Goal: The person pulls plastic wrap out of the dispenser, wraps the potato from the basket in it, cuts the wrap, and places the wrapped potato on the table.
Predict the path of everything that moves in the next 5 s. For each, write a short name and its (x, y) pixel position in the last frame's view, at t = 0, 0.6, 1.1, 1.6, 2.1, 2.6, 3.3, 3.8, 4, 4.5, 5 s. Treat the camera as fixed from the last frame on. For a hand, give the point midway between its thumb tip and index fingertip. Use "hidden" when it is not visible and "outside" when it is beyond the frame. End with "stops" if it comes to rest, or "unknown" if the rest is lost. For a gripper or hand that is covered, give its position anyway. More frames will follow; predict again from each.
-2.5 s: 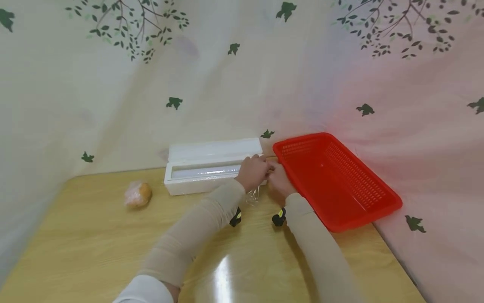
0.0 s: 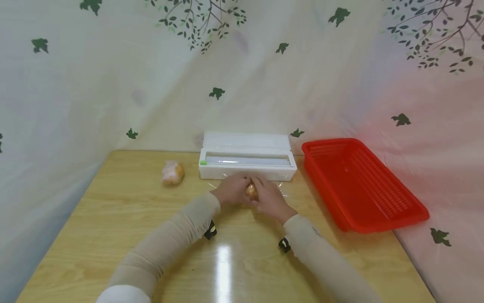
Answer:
potato: (251, 191) (256, 187) (253, 196) (252, 203) (253, 206) (247, 196) (241, 208) (239, 216) (239, 220) (241, 228) (240, 216)
sheet of clear plastic wrap: (251, 188) (252, 187) (253, 194) (252, 203) (253, 206) (246, 204) (239, 221) (237, 227) (238, 231) (239, 240) (239, 229)
left hand: (254, 193) (255, 191) (253, 194) (249, 203) (253, 207) (255, 196) (250, 204) (240, 197) (241, 199) (247, 209) (247, 200)
right hand: (251, 189) (253, 191) (252, 191) (253, 203) (253, 211) (274, 171) (241, 194) (242, 211) (242, 215) (245, 218) (239, 218)

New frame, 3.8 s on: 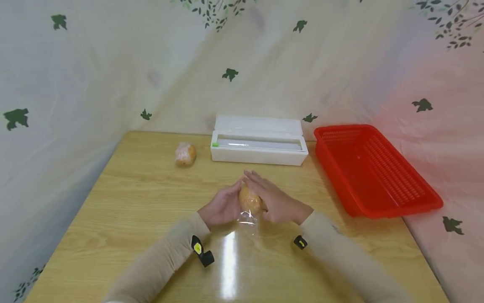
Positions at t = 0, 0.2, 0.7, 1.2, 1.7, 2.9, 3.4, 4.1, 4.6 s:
potato: (250, 199) (250, 203) (251, 210) (251, 199) hidden (262, 209) (266, 212) (264, 219) (254, 205)
sheet of clear plastic wrap: (248, 209) (249, 213) (250, 221) (250, 210) (255, 208) (262, 211) (267, 213) (264, 219) (254, 204)
left hand: (251, 181) (252, 183) (258, 192) (258, 183) (261, 194) (267, 191) (269, 194) (268, 197) (251, 187)
right hand: (253, 194) (253, 198) (256, 201) (250, 200) (241, 205) (259, 189) (261, 189) (257, 189) (259, 180)

